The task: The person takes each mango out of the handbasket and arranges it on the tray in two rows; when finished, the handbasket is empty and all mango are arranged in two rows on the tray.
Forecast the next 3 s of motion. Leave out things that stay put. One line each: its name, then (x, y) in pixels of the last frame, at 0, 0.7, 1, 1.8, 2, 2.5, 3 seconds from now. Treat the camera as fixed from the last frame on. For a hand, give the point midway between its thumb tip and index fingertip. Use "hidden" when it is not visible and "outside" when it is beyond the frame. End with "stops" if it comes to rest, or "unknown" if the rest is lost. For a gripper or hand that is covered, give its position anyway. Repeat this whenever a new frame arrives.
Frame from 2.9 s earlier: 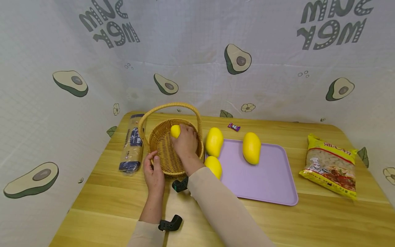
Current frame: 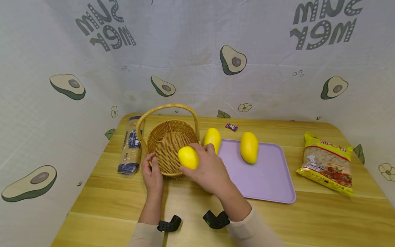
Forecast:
yellow mango: (189, 158) (220, 164) (230, 167) (246, 179) (248, 179) stops
right hand: (192, 157) (225, 154) (236, 154) (251, 165) (253, 165) stops

